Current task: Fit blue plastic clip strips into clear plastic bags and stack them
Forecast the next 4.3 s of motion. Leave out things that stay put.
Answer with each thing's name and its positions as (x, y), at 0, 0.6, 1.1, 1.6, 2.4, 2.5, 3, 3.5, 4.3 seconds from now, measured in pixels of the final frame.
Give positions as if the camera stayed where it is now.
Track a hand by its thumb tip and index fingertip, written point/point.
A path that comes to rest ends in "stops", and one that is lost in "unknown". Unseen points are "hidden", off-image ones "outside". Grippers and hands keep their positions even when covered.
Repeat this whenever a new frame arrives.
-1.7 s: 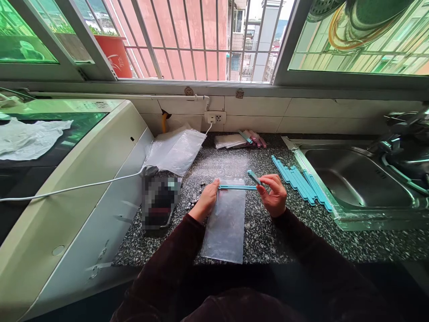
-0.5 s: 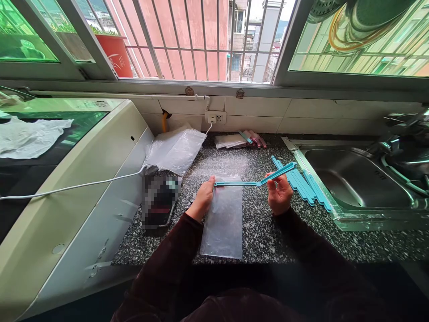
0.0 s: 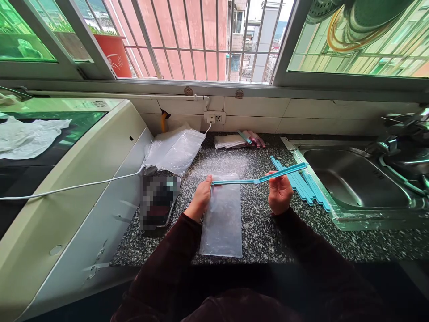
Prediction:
left hand: (212, 174)/(219, 185) (211, 172)/(218, 183) (211, 171)/(216, 184) (208, 173)/(214, 181) (211, 172)/(216, 184) (219, 179)/(218, 184) (225, 186)/(225, 187) (226, 182)/(228, 190) (221, 181)/(217, 184)
right hand: (271, 178)/(268, 174) (274, 175)/(269, 175) (272, 174)/(267, 174) (254, 180)/(255, 174) (250, 183)/(251, 182) (253, 181)/(254, 179) (256, 177)/(257, 177) (248, 186)/(249, 186) (255, 183)/(255, 177)

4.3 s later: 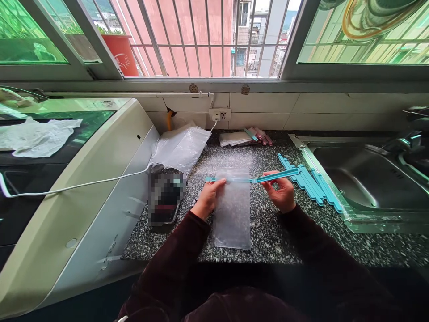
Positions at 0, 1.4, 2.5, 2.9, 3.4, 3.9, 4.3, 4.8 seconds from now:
blue plastic clip strip: (255, 181) (239, 181) (236, 184) (235, 185) (240, 185) (241, 184) stops
clear plastic bag: (233, 210) (235, 216) (236, 217) (234, 217) (240, 215) stops
left hand: (227, 179)/(223, 183) (236, 185)/(235, 188) (235, 184)/(233, 188) (231, 181)/(226, 189) (231, 182)/(226, 190) (230, 181)/(227, 185) (231, 181)/(228, 187) (239, 191)/(235, 195)
right hand: (262, 182)/(262, 176) (250, 188)/(247, 186) (249, 190)/(247, 189) (248, 191)/(246, 188) (248, 192)/(249, 191) (250, 189)/(251, 190) (250, 188)/(251, 189) (252, 186)/(253, 187)

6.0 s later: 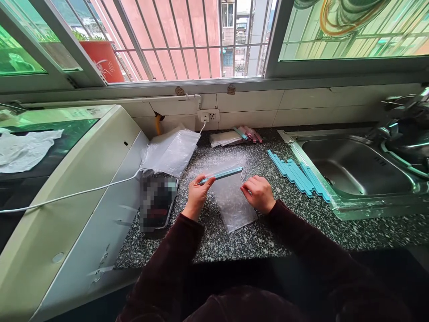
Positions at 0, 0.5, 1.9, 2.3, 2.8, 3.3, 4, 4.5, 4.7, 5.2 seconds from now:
blue plastic clip strip: (223, 174) (226, 183) (258, 123) (251, 129) stops
clear plastic bag: (233, 199) (233, 208) (237, 134) stops
clear plastic bag: hidden hidden hidden hidden hidden hidden (176, 146) (179, 141) (191, 132) (205, 148)
right hand: (241, 186)/(244, 191) (242, 182)/(241, 177) (257, 133)/(259, 132) (250, 135)/(253, 134) (248, 135)/(252, 135) (216, 142)/(217, 145) (189, 156)/(192, 155) (194, 141)/(196, 144) (207, 130)/(208, 133) (223, 141)/(221, 143)

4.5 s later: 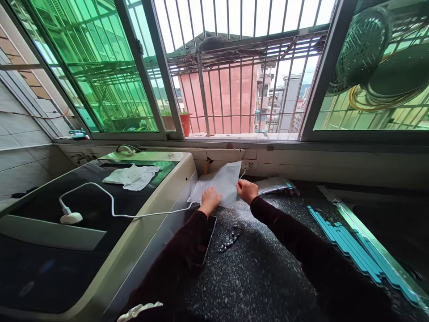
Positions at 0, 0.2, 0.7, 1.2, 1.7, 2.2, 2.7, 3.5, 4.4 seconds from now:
clear plastic bag: (225, 183) (236, 178) (244, 192) (253, 187) (293, 232) (312, 301) (298, 290) (286, 231) (276, 229)
left hand: (219, 194)/(215, 191) (225, 192)/(221, 185) (238, 206)/(237, 198) (235, 187)/(231, 175) (265, 235)/(264, 234) (268, 293)/(268, 298) (259, 285)/(254, 290) (263, 239)/(257, 241) (261, 213)/(259, 213)
right hand: (237, 185)/(237, 187) (250, 178)/(249, 180) (261, 189)/(259, 190) (273, 176)/(271, 178) (338, 247)/(329, 246) (317, 270)/(319, 276) (295, 264)/(296, 264) (286, 245)/(287, 252) (301, 239)/(302, 233)

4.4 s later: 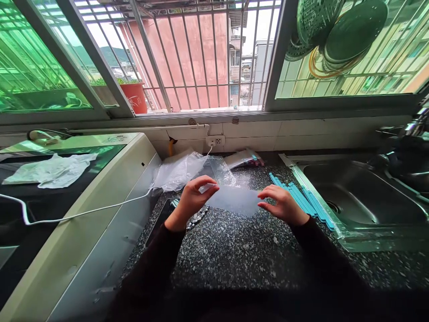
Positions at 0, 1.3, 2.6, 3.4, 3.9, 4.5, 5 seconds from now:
clear plastic bag: (235, 199) (235, 219) (247, 219) (236, 208) (232, 217) (228, 230) (226, 240)
blue plastic clip strip: hidden hidden hidden (278, 182) (278, 183) (271, 185) (243, 192)
left hand: (218, 187)/(217, 188) (238, 192)/(233, 195) (246, 194)/(239, 200) (237, 189)/(236, 195) (231, 188)/(228, 197) (226, 205)/(229, 199) (224, 215)/(230, 204)
right hand: (257, 203)/(258, 198) (244, 220)/(250, 224) (262, 193)/(262, 195) (281, 187)/(282, 190) (280, 190)/(283, 190) (274, 191)/(278, 192) (250, 199)/(252, 200)

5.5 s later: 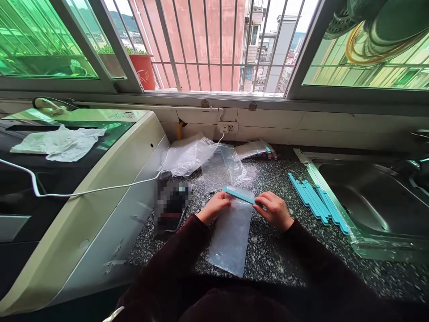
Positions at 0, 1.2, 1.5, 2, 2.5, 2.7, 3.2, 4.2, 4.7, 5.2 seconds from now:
blue plastic clip strip: (241, 197) (244, 206) (242, 205) (242, 202) (242, 201) (242, 201) (242, 200) (244, 199) (252, 199) (258, 198)
left hand: (232, 205)/(234, 203) (235, 194)/(234, 203) (235, 194)/(235, 203) (231, 189)/(233, 203) (229, 189)/(234, 201) (228, 189)/(233, 201) (230, 187)/(232, 199) (232, 190)/(231, 201) (231, 188)/(230, 200) (228, 185)/(227, 197)
right hand: (254, 204)/(254, 203) (248, 210)/(249, 205) (249, 209)/(248, 207) (250, 207)/(250, 205) (252, 207)/(249, 203) (252, 207)/(249, 203) (252, 206)/(249, 202) (257, 204)/(254, 200) (263, 201)/(261, 197) (270, 198)/(269, 196)

